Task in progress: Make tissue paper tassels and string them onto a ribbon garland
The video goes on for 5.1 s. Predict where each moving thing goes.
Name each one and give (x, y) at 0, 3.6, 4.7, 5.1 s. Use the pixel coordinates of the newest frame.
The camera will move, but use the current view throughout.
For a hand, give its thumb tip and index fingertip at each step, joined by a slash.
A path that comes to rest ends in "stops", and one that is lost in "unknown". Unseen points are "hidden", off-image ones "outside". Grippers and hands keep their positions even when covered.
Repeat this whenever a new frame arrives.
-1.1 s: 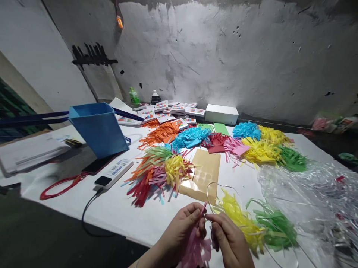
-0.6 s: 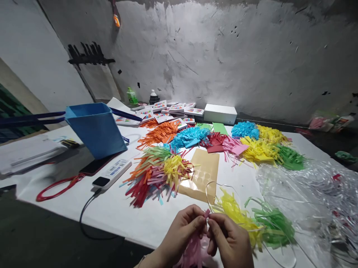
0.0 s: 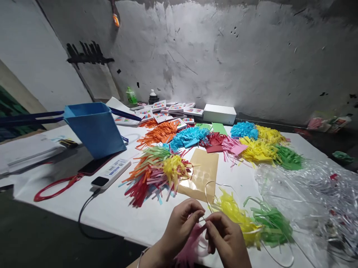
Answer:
pink tissue tassel: (193, 246) (219, 228) (214, 255) (214, 255)
red tissue tassel: hidden (173, 170) (208, 213) (207, 225)
light green tissue tassel: (153, 156) hidden (190, 231) (189, 244)
thin white ribbon: (208, 201) (220, 207) (224, 198) (219, 202)
left hand: (202, 210)/(202, 218) (185, 148)/(184, 145) (202, 211)/(200, 214) (203, 211)/(205, 210)
right hand: (206, 221)/(204, 227) (237, 223)/(232, 219) (216, 209)/(211, 215) (216, 215)/(208, 206)

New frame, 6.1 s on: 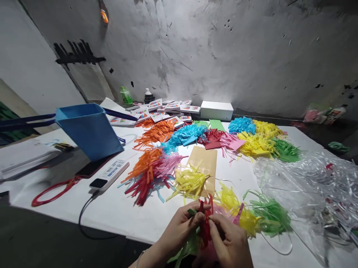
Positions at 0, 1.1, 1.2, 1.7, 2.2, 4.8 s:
red tissue tassel: (206, 222) (201, 219) (201, 219) (201, 227) (199, 228) (236, 188)
light green tissue tassel: (189, 243) (154, 167) (138, 149) (132, 166) stops
thin white ribbon: (217, 201) (216, 204) (215, 204) (213, 209) (213, 212) hidden
left hand: (205, 214)/(211, 209) (160, 153)/(156, 145) (165, 156)/(162, 147) (207, 211)/(205, 212) (207, 211)/(206, 213) (138, 147)/(143, 149)
right hand: (209, 222)/(204, 228) (220, 213)/(216, 211) (217, 213)/(213, 212) (216, 218)/(213, 215) (216, 223)/(212, 223) unknown

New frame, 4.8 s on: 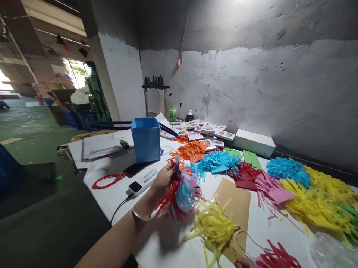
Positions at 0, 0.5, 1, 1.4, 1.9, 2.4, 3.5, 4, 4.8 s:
blue tissue tassel: (186, 190) (174, 212) (182, 258) outside outside outside outside outside outside
thin white ribbon: hidden hidden (241, 241) (243, 246) (240, 264) (243, 256) outside outside (232, 267)
left hand: (179, 165)/(181, 167) (187, 209)/(187, 213) (202, 234)/(201, 229) (221, 263)/outside outside outside (218, 239)/(218, 247) outside (224, 253)/(218, 264)

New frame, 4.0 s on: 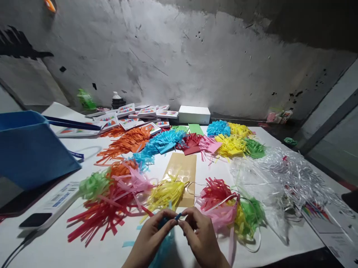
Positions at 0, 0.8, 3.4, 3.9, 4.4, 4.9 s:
blue tissue tassel: (165, 242) (146, 257) (130, 224) stops
orange tissue tassel: (120, 170) (120, 170) (128, 187) (167, 201) (178, 237) (177, 226)
thin white ribbon: (187, 208) (178, 216) hidden (185, 193) (186, 205) (192, 207)
left hand: (177, 219)/(178, 220) (167, 212)/(167, 222) (118, 201)/(125, 187) (146, 215)/(153, 200) (173, 227)/(181, 221) (165, 234)/(173, 235)

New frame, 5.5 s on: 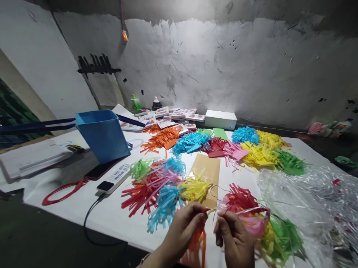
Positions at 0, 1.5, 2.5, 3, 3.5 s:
pink tissue tassel: (252, 225) (252, 225) (252, 225) (266, 222) hidden
red tissue tassel: (242, 200) (242, 200) (242, 200) (256, 197) (298, 186)
orange tissue tassel: (197, 238) (196, 248) (200, 245) (255, 219) (296, 200)
green tissue tassel: (286, 235) (286, 235) (286, 235) (292, 243) (340, 233)
thin white ribbon: (215, 211) (213, 212) (209, 213) (214, 185) (231, 205)
left hand: (205, 214)/(208, 215) (205, 216)/(204, 221) (194, 196)/(195, 199) (161, 168)/(159, 170) (170, 173)/(168, 179)
right hand: (219, 218)/(215, 217) (211, 225)/(207, 227) (218, 224)/(216, 230) (275, 202)/(270, 202) (281, 204)/(270, 193)

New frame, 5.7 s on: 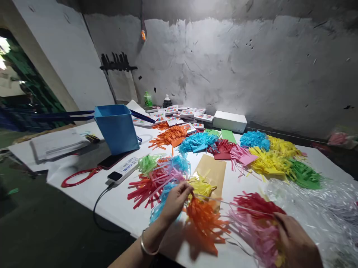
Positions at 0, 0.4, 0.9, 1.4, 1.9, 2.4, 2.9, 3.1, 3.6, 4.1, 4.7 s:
pink tissue tassel: (255, 234) (287, 247) stops
red tissue tassel: (258, 206) (312, 226) stops
orange tissue tassel: (205, 222) (201, 226) (195, 226) (201, 228) (204, 230) (205, 230) (210, 234) (215, 235) (221, 235) (206, 226) (167, 185)
thin white ribbon: (227, 203) (212, 214) (221, 206) (218, 217) (223, 213) (211, 210) (200, 203) (197, 201) (207, 207) (227, 220) (232, 221)
left hand: (194, 187)/(193, 195) (203, 202)/(202, 210) (190, 196)/(188, 204) (202, 207)/(200, 216) (192, 196)/(198, 200) (192, 202)/(195, 202) (176, 186)/(177, 186) (169, 181)/(170, 181) (124, 163)/(126, 166) (208, 204)/(209, 201) (202, 205)/(206, 199)
right hand: (279, 228)/(273, 218) (225, 213)/(218, 201) (242, 209)/(240, 212) (224, 216)/(221, 206) (212, 215)/(208, 219) (215, 216)/(212, 219) (226, 218)/(224, 219) (234, 217)/(232, 219) (238, 217)/(238, 220) (237, 217)/(233, 221) (243, 227)/(239, 230)

